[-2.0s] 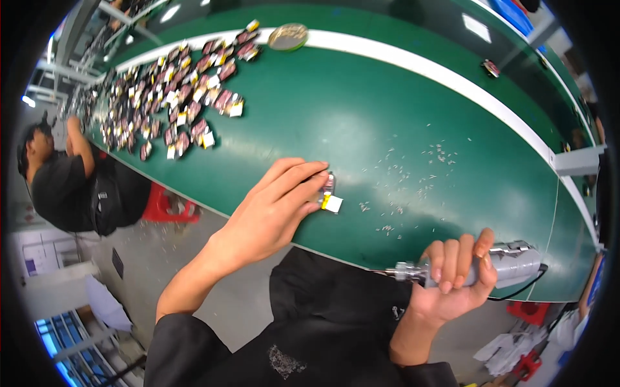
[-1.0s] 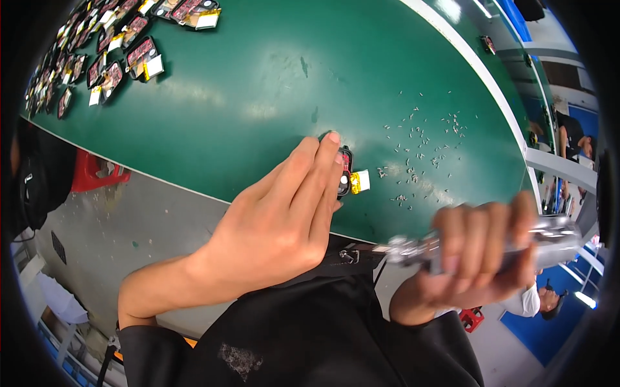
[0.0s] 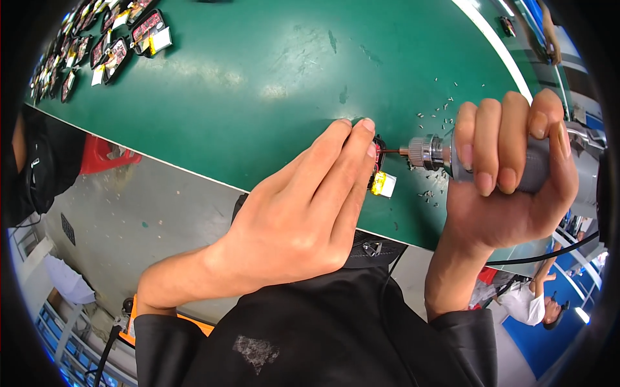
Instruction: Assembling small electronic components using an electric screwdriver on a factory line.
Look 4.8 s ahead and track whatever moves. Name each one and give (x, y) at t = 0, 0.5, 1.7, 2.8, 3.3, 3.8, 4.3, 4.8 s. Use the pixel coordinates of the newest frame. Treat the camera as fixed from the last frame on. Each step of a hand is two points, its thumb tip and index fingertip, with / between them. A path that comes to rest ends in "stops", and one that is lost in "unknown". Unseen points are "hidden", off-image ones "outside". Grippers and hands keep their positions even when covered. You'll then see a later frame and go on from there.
gray electric screwdriver: (509, 161) (543, 166) (556, 188) (550, 199) (567, 209) (561, 196) (555, 190) (549, 198)
small black circuit module with battery: hidden hidden outside outside outside outside outside (373, 97)
left hand: (338, 168)/(356, 144) (332, 169)/(358, 145) (417, 71)/(421, 72) (454, 174)/(439, 184) (451, 176)/(440, 181) (472, 9)/outside outside (341, 99)/(369, 75)
right hand: (565, 140)/(543, 133) (535, 114)/(513, 123) (571, 166)/(568, 154) (576, 185)/(578, 176) (583, 194)/(581, 188) (568, 181)/(569, 175) (562, 170)/(562, 164) (569, 183)/(568, 176)

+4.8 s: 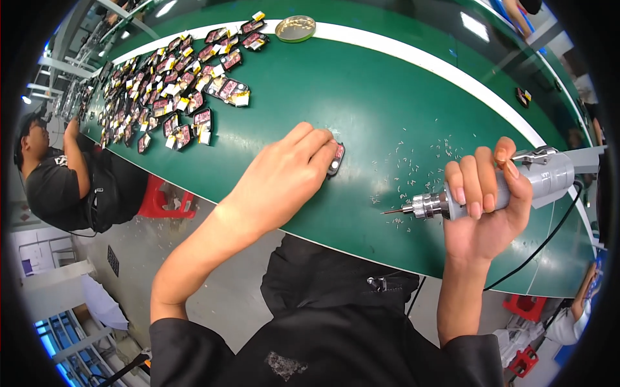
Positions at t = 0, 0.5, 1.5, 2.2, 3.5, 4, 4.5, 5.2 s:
gray electric screwdriver: (494, 189) (398, 248) (432, 197) (421, 196) (483, 242) (481, 244) (480, 238) (517, 234)
small black circuit module with battery: (333, 159) (357, 206) (363, 216) (360, 207) hidden hidden hidden hidden
left hand: (323, 163)/(334, 144) (336, 224)/(348, 199) (337, 224)/(347, 211) (337, 231)/(350, 205) (357, 162)/(360, 160) (380, 238)/(378, 242) (381, 237)/(376, 241) (462, 83)/(453, 61)
right hand: (517, 165)/(507, 158) (376, 234)/(371, 228) (472, 162)/(445, 161) (392, 160)/(401, 176) (488, 223)/(483, 222) (523, 229)/(520, 222) (519, 222)/(514, 217) (528, 222)/(526, 219)

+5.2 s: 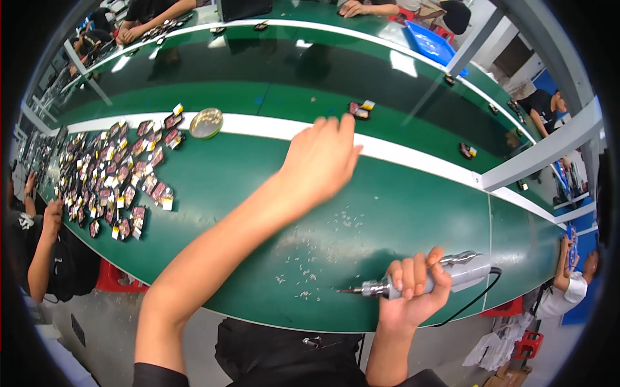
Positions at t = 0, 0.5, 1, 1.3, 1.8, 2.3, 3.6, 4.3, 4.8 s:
gray electric screwdriver: (431, 279) (415, 295) (323, 322) (306, 332) (329, 321) (305, 311) (406, 301) (390, 312) (377, 320)
small black circuit module with battery: (360, 110) (317, 125) (235, 269) (260, 303) (265, 310) (270, 311) (137, 225) hidden hidden
left hand: (356, 150)/(346, 131) (308, 131)/(312, 119) (232, 270)/(234, 257) (257, 314)/(258, 297) (259, 323)/(260, 305) (266, 322)/(267, 307) (140, 223)/(134, 201) (263, 243)/(266, 241) (277, 318)/(284, 323)
right hand: (442, 265)/(439, 263) (419, 282)/(413, 282) (323, 314)/(316, 312) (282, 329)/(282, 323) (355, 315)/(346, 310) (318, 305)/(310, 299) (429, 288)/(423, 281) unknown

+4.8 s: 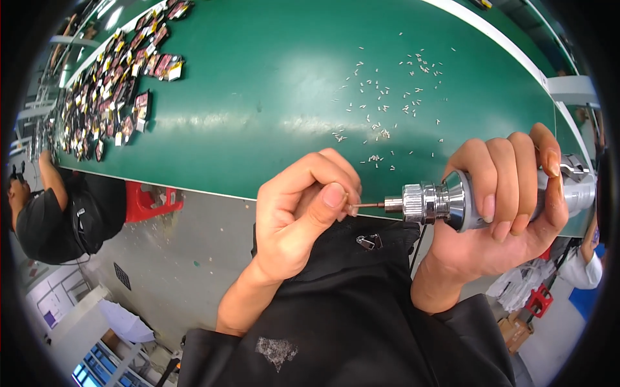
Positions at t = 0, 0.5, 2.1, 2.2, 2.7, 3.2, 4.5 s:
gray electric screwdriver: (504, 195) (496, 196) (515, 183) (515, 181) (458, 205) (397, 215) (419, 143)
small black circuit module with battery: (482, 3) (482, 3) outside (292, 53) (281, 113) (330, 168) (337, 175)
left hand: (344, 191)/(350, 202) (350, 198)/(354, 210) (285, 4)/outside (251, 63)/(287, 46) (273, 121)/(276, 105) (314, 198)/(319, 165) (311, 198)/(320, 172)
right hand: (560, 189)/(554, 165) (557, 185)/(550, 165) (525, 170)/(524, 164) (529, 164)/(529, 161) (471, 183)/(465, 178) (369, 208)/(362, 197) (473, 100)/(448, 96)

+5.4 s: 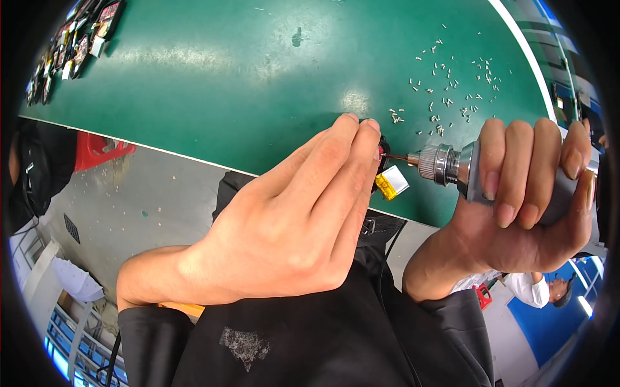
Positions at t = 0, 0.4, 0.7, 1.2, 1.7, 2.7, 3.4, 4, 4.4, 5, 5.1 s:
gray electric screwdriver: (523, 179) (525, 182) (535, 196) (515, 202) (506, 196) (521, 169) (591, 196) (539, 209) (519, 210) (525, 226) (525, 229)
small black circuit module with battery: (385, 165) (387, 166) (394, 172) (389, 168) (381, 163) (383, 162) (369, 152) hidden hidden hidden hidden
right hand: (588, 184)/(573, 164) (590, 202)/(577, 176) (595, 217)/(587, 197) (580, 206)/(571, 190) (579, 197)/(569, 179) (584, 168)/(570, 148) (564, 102)/(537, 118) (542, 187)/(540, 173) (522, 190)/(517, 186) (521, 219)/(517, 213) (518, 220)/(515, 214)

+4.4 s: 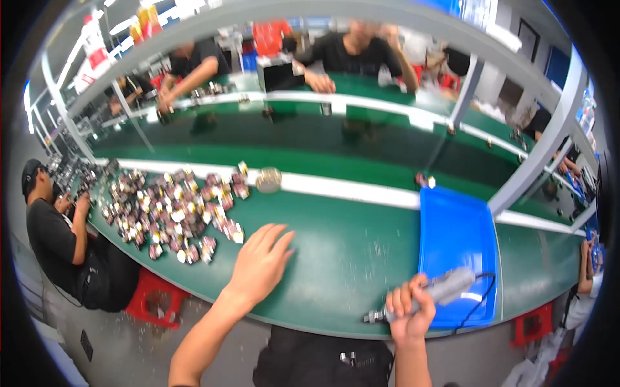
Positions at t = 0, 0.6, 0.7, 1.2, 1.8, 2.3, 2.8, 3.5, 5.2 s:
gray electric screwdriver: (426, 295) (436, 299) (437, 301) (431, 296) (391, 300) (392, 301) (401, 293) (417, 288) (341, 321)
small black circuit module with battery: (423, 180) (423, 180) (423, 180) (423, 180) (423, 180) (423, 180) (403, 176) (385, 173) (310, 310)
left hand: (287, 252)/(290, 235) (358, 236)/(364, 229) (358, 237)/(362, 232) (334, 280)/(337, 277) (321, 317)/(329, 321) (322, 315)/(328, 324) (337, 310)/(340, 313) (385, 183)/(380, 164) (304, 325)/(305, 309)
right hand: (418, 285)/(416, 286) (428, 298)/(424, 297) (426, 300)/(421, 299) (425, 292)/(420, 291) (414, 285)/(412, 277) (415, 284)/(413, 276) (423, 275)/(419, 269) (411, 284)/(407, 282) (330, 324)/(327, 321)

